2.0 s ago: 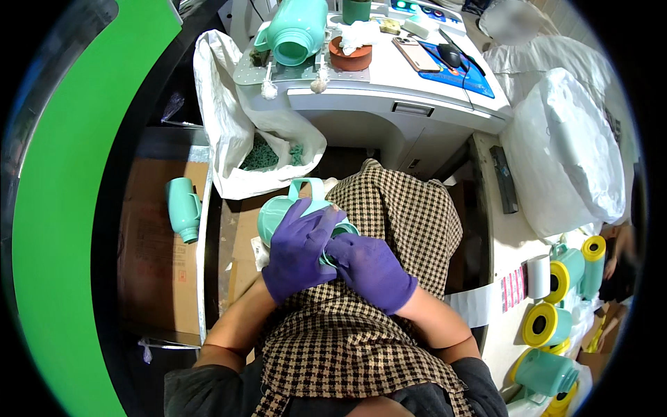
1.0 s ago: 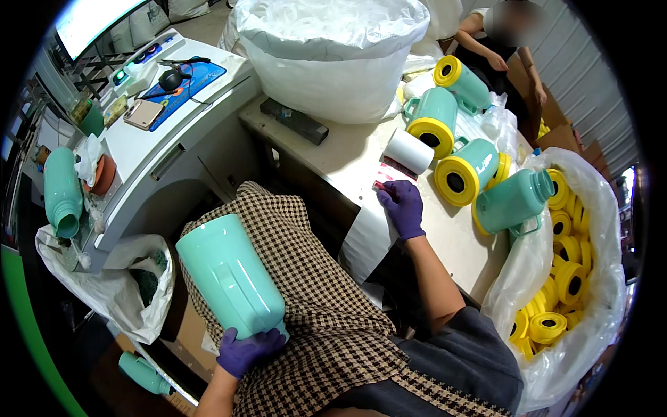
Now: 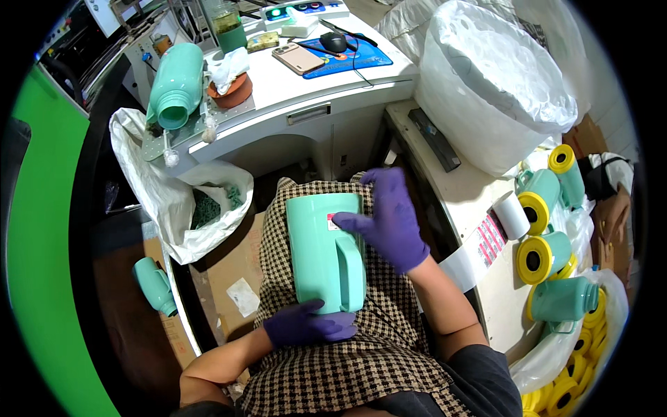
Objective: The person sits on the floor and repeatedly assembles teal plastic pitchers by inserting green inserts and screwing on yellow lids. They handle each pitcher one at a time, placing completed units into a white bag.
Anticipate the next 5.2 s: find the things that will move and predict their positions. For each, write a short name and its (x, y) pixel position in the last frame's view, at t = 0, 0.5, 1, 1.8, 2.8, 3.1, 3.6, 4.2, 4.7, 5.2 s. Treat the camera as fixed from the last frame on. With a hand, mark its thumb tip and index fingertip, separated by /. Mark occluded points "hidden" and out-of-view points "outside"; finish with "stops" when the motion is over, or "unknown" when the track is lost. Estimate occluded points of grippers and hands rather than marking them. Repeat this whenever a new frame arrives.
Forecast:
teal plastic pitcher: (325, 252) (227, 258) (109, 224) (170, 83) (176, 82) stops
teal plastic pitcher: (176, 83) (176, 83) (178, 163) (364, 314) (306, 221) (325, 233) (294, 215) (260, 196) (284, 233) (288, 221)
round yellow lid: hidden hidden hidden hidden hidden hidden hidden hidden (467, 201) (435, 263)
round yellow lid: hidden hidden hidden hidden hidden hidden hidden (611, 318) (480, 182) (461, 192)
small red and white sticker: (333, 221) hidden hidden hidden hidden hidden hidden (286, 221) hidden hidden
left hand: (328, 317)/(353, 323) (218, 317)/(179, 309) (139, 283)/(107, 291) (196, 109)/(161, 98) (223, 212)/(209, 177) (254, 236)/(239, 207) (216, 235)/(222, 219) (210, 243)/(209, 222) (210, 260)/(217, 240) (221, 261)/(228, 243)
right hand: (340, 212)/(365, 178) (232, 132)/(216, 108) (260, 192)/(244, 186) (432, 315)/(434, 287) (592, 298)/(596, 291) (559, 387)/(572, 383) (583, 356)/(585, 356) unknown

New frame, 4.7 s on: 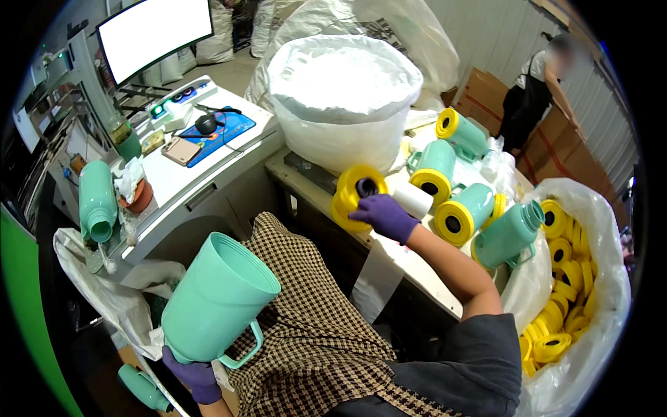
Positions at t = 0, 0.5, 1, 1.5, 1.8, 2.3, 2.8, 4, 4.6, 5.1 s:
teal plastic pitcher: (217, 300) (215, 289) (227, 307) (249, 305) (253, 311) (271, 314) (281, 301) hidden hidden hidden
teal plastic pitcher: (144, 388) (144, 388) (144, 388) (144, 388) (144, 388) (144, 388) hidden (141, 390) (149, 406) (162, 411)
round yellow lid: (352, 208) (333, 272) (306, 285) (291, 266) (303, 270) (343, 285) (345, 262) (463, 163) stops
round yellow lid: (364, 186) (350, 203) stops
left hand: (168, 341)/(169, 324) (176, 339)/(177, 324) (174, 354)/(180, 339) (184, 339)/(194, 326) (192, 346)/(197, 334) (183, 339)/(186, 322) (212, 339)/(188, 299) (168, 408)/(167, 411) (141, 412)/(139, 413) (178, 411)/(155, 402)
right hand: (368, 217)/(357, 219) (371, 251)/(362, 240) (321, 310)/(320, 273) (322, 293)/(311, 251) (331, 291)/(317, 257) (366, 261)/(325, 227) (343, 272)/(322, 251) (401, 207)/(383, 199) (347, 227)/(336, 221) (323, 250)/(315, 249)

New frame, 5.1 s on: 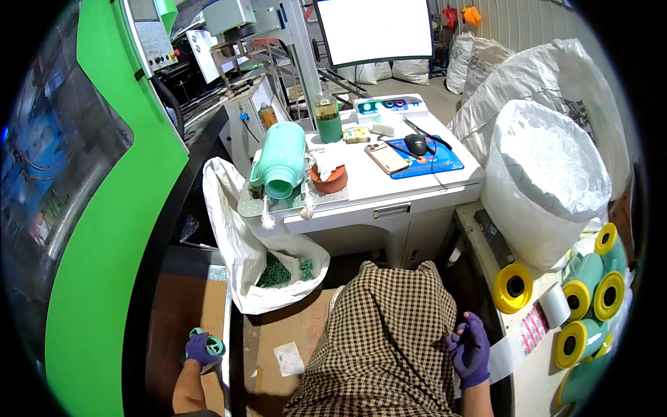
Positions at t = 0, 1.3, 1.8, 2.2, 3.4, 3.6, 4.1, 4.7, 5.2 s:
teal plastic pitcher: (207, 348) (312, 327) (306, 331) (313, 328) (305, 342) (309, 335) (321, 335) (318, 334) (309, 329)
left hand: (221, 357)/(207, 337) (374, 358)/(383, 334) (379, 353)/(386, 335) (390, 351)/(398, 334) (318, 366)/(306, 355) (321, 357)/(304, 354) (336, 356)/(320, 353) (335, 352)/(320, 348) (335, 344)/(310, 315)
right hand: (473, 319)/(467, 314) (375, 369)/(371, 356) (384, 364)/(381, 353) (385, 363)/(390, 345) (433, 274)/(429, 257) (546, 179)/(550, 168) (560, 158)/(560, 150) (547, 142)/(551, 138) (378, 341)/(374, 323)

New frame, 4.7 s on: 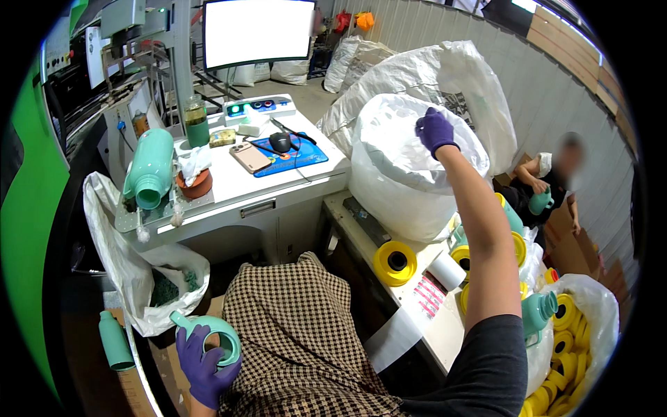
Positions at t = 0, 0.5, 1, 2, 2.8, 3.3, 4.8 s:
teal plastic pitcher: (151, 166) (151, 166) (151, 166) (151, 166) (151, 166) (151, 166) (323, 345)
teal plastic pitcher: (212, 339) (201, 334) (195, 333) (276, 313) (282, 316) (278, 318) (150, 167)
small red and white sticker: hidden hidden hidden (427, 307) (307, 292) (285, 289) hidden
left hand: (235, 355)/(219, 353) (232, 346)/(197, 321) (239, 350)/(219, 320) (279, 377)/(290, 375) (280, 377)/(299, 380) (285, 379)/(300, 384) (169, 196)/(151, 180)
right hand: (418, 129)/(422, 125) (266, 334)/(256, 317) (240, 354)/(228, 349) (425, 312)/(430, 307) (323, 286)/(322, 285) (289, 287)/(299, 283) (387, 340)/(386, 327)

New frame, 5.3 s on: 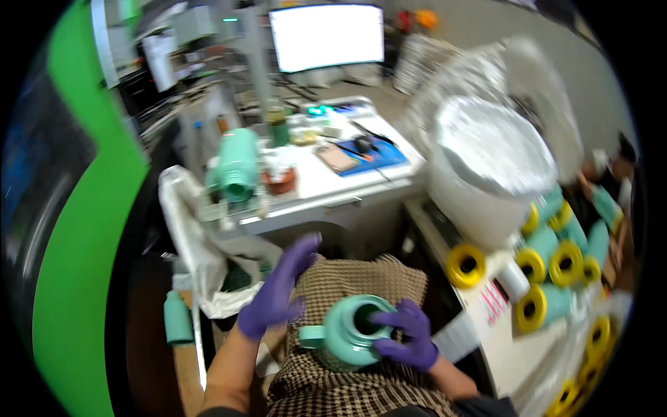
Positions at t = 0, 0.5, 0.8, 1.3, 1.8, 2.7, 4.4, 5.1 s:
teal plastic pitcher: (352, 332) (365, 325) (320, 322) (343, 322) (366, 307) (416, 310) (593, 299) (593, 299)
teal plastic pitcher: (177, 319) (177, 319) (177, 319) (177, 319) (177, 319) hidden (179, 308) (298, 317)
round yellow lid: (466, 266) (466, 266) (464, 269) (440, 301) (413, 300) (452, 303) (576, 310) (576, 310)
left hand: (320, 299)/(307, 240) (299, 338)/(296, 291) (241, 311)/(246, 301) (249, 321)/(263, 314) (267, 312)/(283, 310) (301, 320)/(288, 287) (173, 305)/(181, 308) (301, 355)/(256, 309)
right hand: (372, 349)/(375, 320) (456, 278)/(464, 266) (478, 261)/(482, 255) (457, 303)/(460, 286) (422, 326)/(423, 287) (453, 324)/(465, 288) (410, 309)/(403, 303) (317, 347)/(330, 290)

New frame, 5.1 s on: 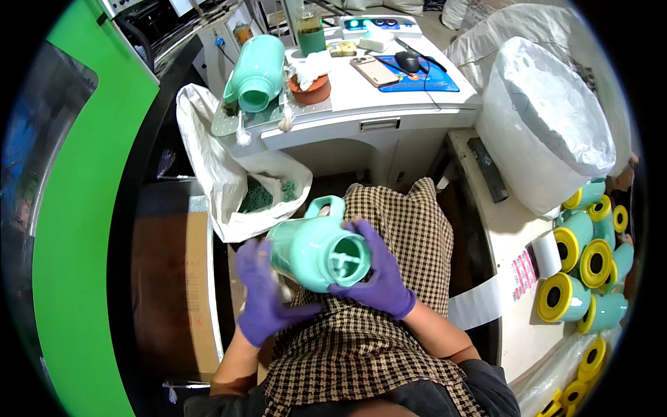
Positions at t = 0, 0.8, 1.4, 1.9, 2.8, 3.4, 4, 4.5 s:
teal plastic pitcher: (316, 252) (295, 259) (266, 268) (276, 278) (289, 269) (294, 255) (294, 252) (280, 252)
translucent white ring: hidden hidden hidden hidden hidden (336, 256) (319, 261) hidden
small teal plastic insert: (345, 259) (377, 290) (401, 313) hidden hidden hidden hidden hidden
left hand: (314, 295)/(267, 238) (357, 296)/(370, 263) (330, 271)/(314, 237) (311, 287)/(287, 267) (321, 286)/(295, 254) (315, 274)/(281, 241) (314, 274)/(284, 231) (332, 277)/(310, 234)
right hand: (334, 290)/(358, 223) (345, 317)/(347, 278) (402, 304)/(399, 307) (285, 207)/(263, 173) (554, 98)/(561, 95) (343, 246)/(343, 231) (325, 282)/(318, 272) (326, 278)/(318, 272)

